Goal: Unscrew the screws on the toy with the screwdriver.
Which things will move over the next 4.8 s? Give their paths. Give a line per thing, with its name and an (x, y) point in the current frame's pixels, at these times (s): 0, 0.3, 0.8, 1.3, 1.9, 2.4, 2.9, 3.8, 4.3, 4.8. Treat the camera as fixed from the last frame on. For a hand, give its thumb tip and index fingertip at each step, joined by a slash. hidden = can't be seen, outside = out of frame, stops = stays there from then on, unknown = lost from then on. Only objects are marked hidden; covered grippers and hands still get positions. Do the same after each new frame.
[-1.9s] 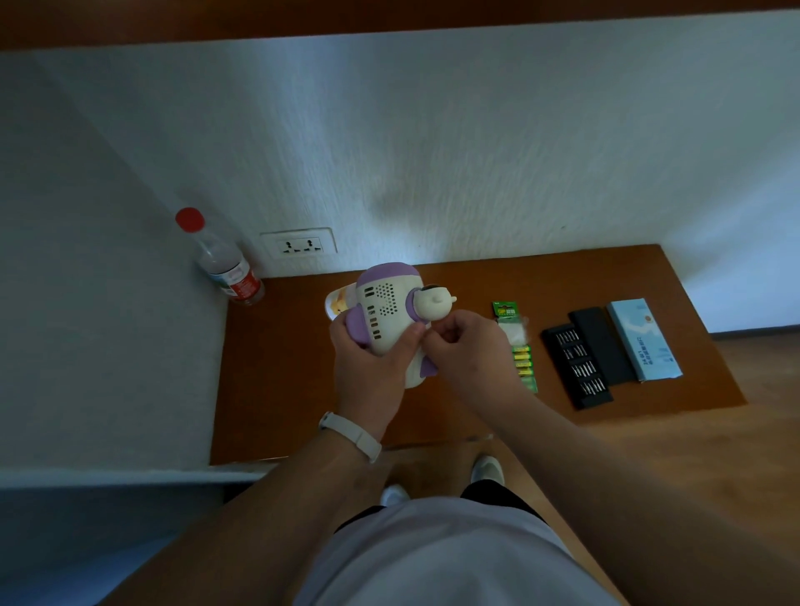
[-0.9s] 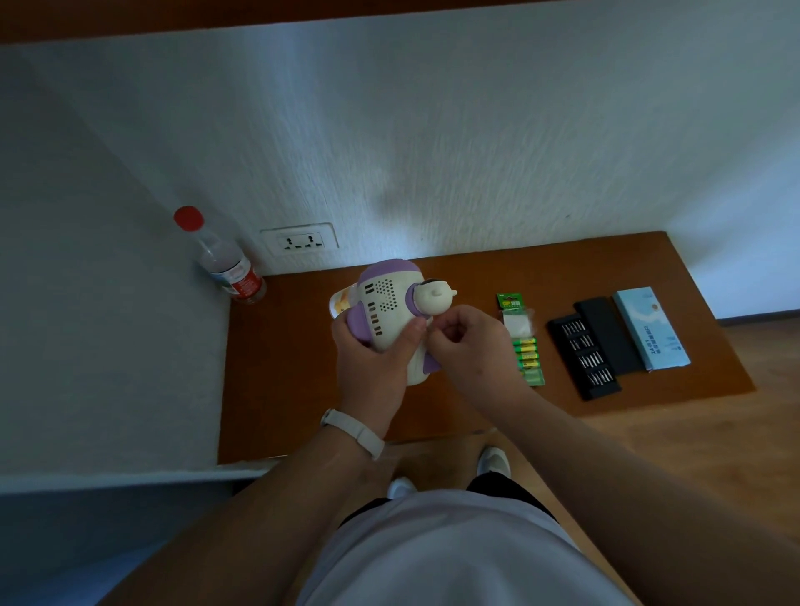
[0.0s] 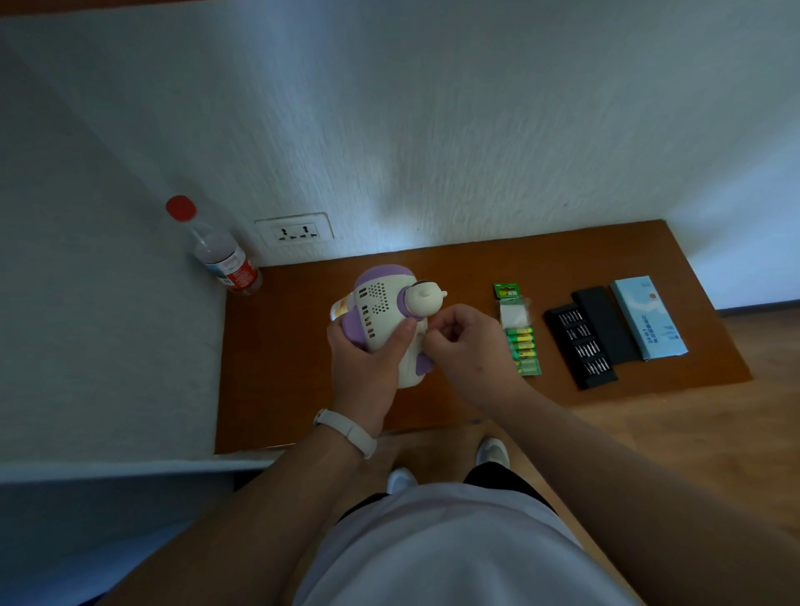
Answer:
white and purple toy: (388, 317) (374, 342) (352, 364) (364, 357) (394, 303) (395, 299) (388, 297) (387, 304) (394, 305) (395, 301)
small white and purple battery cover: hidden (392, 367) (367, 391) (378, 387) (422, 347) (429, 341) (423, 335) (421, 339) (426, 339) (434, 347)
left hand: (412, 327)/(362, 307) (387, 329)/(361, 328) (358, 351)/(337, 351) (373, 350)/(350, 342) (413, 311)/(376, 288) (417, 306)/(372, 287) (409, 299)/(361, 285) (406, 302)/(359, 291) (415, 309)/(366, 290) (421, 311)/(367, 287)
right hand: (428, 331)/(429, 334) (445, 347)/(446, 350) (439, 371)/(443, 375) (447, 369)/(448, 369) (425, 342)/(424, 327) (419, 346)/(423, 316) (418, 333)/(417, 309) (415, 336)/(414, 313) (419, 341)/(413, 306) (432, 308)/(433, 295)

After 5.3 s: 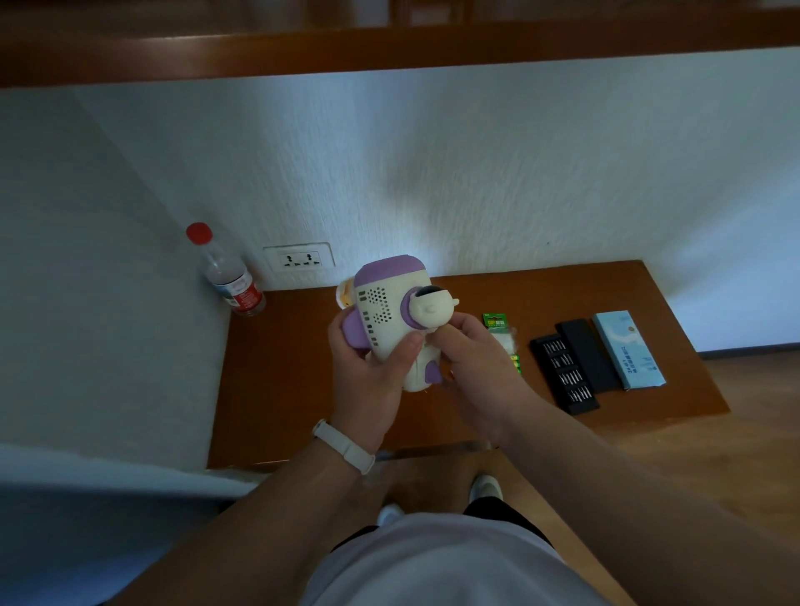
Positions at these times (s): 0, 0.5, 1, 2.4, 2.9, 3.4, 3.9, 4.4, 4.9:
white and purple toy: (394, 317) (394, 322) (396, 336) (390, 294) (373, 306) (368, 302) (371, 304) (360, 304) (357, 315)
small white and purple battery cover: (431, 370) (437, 377) (438, 387) (432, 351) (416, 352) (415, 345) (412, 343) (398, 332) (393, 333)
left hand: (419, 334)/(365, 300) (424, 343)/(359, 309) (423, 354)/(361, 321) (413, 326)/(360, 285) (399, 326)/(347, 297) (395, 329)/(347, 300) (399, 322)/(351, 300) (382, 320)/(344, 303) (379, 324)/(341, 313)
right hand: (417, 326)/(423, 311) (424, 336)/(430, 319) (423, 350)/(427, 333) (415, 318)/(420, 288) (401, 319)/(405, 293) (400, 319)/(398, 293) (401, 316)/(400, 291) (384, 339)/(390, 305) (377, 345)/(387, 317)

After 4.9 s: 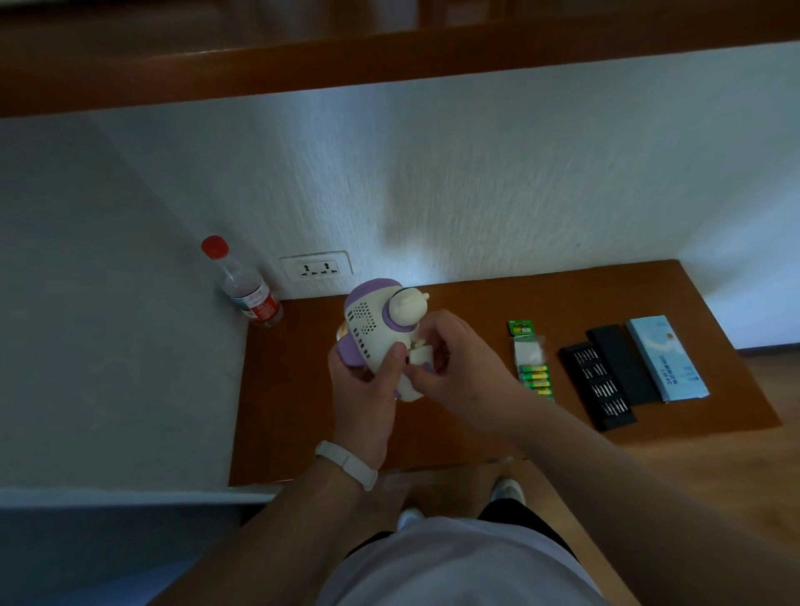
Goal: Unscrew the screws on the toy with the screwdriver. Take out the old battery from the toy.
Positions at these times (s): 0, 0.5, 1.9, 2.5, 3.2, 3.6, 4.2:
white and purple toy: (381, 334) (383, 342) (347, 370) (420, 293) (522, 271) (521, 267) (489, 257)
small white and purple battery cover: (422, 357) (427, 361) (421, 390) stops
left hand: (406, 345)/(364, 330) (402, 355)/(362, 342) (354, 369)/(336, 363) (442, 322)/(397, 283) (560, 324)/(494, 253) (562, 316)/(488, 258) (531, 298)/(451, 248)
right hand: (404, 368)/(414, 338) (409, 371)/(421, 342) (421, 382)/(423, 365) (466, 334)/(440, 334) (519, 298)/(494, 282) (522, 295)/(501, 286) (529, 313)/(518, 319)

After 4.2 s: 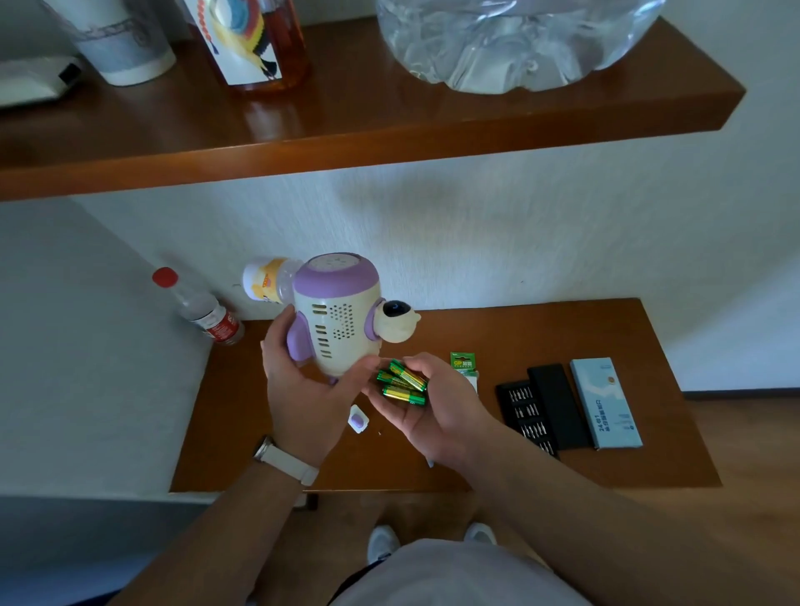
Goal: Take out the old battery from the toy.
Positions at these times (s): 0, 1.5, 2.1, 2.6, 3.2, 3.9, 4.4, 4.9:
white and purple toy: (338, 312) (300, 343) (299, 379) (286, 377) (301, 374) (345, 367) (362, 386) (344, 397)
green and yellow battery: (408, 375) (392, 383) (403, 375) (396, 375) (388, 374) hidden hidden hidden
green and yellow battery: hidden (326, 361) (320, 393) (306, 391) (320, 389) hidden hidden (360, 420)
left hand: (378, 351)/(300, 304) (308, 346)/(280, 335) (305, 373)/(291, 373) (286, 371)/(280, 370) (302, 368)/(298, 365) (350, 367)/(339, 357) (366, 384)/(354, 373) (346, 394)/(336, 383)
right hand: (397, 362)/(385, 367) (379, 378)/(375, 378) (398, 375)/(396, 368) (383, 371)/(380, 354) (381, 385)/(385, 358) (359, 408)/(350, 390) (366, 428)/(352, 405) (355, 427)/(358, 415)

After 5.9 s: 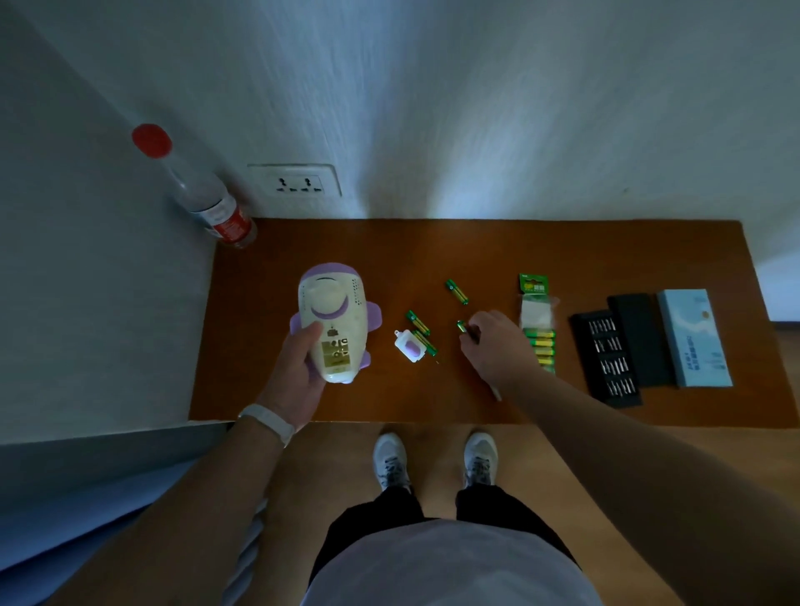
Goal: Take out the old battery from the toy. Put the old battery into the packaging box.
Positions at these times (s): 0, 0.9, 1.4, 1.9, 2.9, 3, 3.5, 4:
light blue packaging box: (695, 337) (695, 337) (695, 337) (695, 337) (701, 334) (712, 333) (706, 331) (594, 334)
left hand: (323, 326)/(334, 305) (316, 325)/(294, 309) (399, 344)/(367, 303) (531, 344)/(513, 308) (696, 369)/(678, 338) (710, 359)/(682, 334) (723, 320)/(687, 286) (584, 303)/(543, 285)
right hand: (461, 332)/(469, 329) (456, 334)/(460, 322) (500, 352)/(499, 329) (665, 357)/(656, 335) (700, 378)/(732, 353) (716, 385)/(748, 356) (767, 405)/(771, 352) (670, 375)/(655, 343)

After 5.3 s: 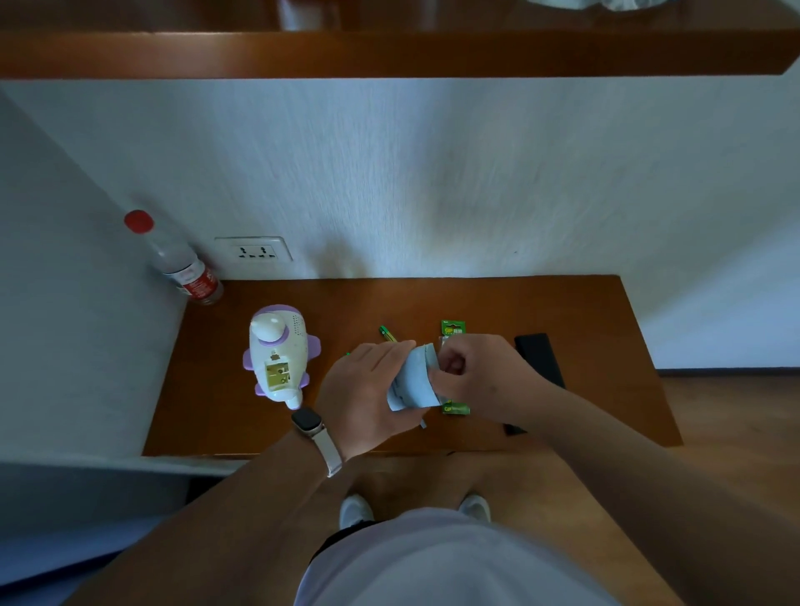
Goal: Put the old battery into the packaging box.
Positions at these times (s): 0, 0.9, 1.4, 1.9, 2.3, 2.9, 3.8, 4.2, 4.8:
green and yellow battery: (388, 335) (388, 335) (388, 335) (385, 340) (371, 353) (377, 370) hidden hidden hidden
light blue packaging box: (414, 377) (368, 386) (347, 397) (344, 396) (353, 389) (360, 385) (345, 402) (345, 404) (375, 389)
left hand: (427, 403)/(409, 341) (384, 408)/(357, 362) (368, 412)/(334, 383) (362, 413)/(330, 382) (367, 408)/(337, 368) (374, 401)/(346, 361) (361, 421)/(326, 381) (362, 424)/(326, 384) (392, 413)/(357, 368)
right hand: (429, 372)/(439, 377) (392, 371)/(378, 378) (397, 334)/(401, 332) (387, 344)/(394, 345) (378, 362)/(379, 356) (376, 371)/(369, 357) (382, 370)/(392, 361) (385, 371)/(390, 368) (400, 370)/(400, 361)

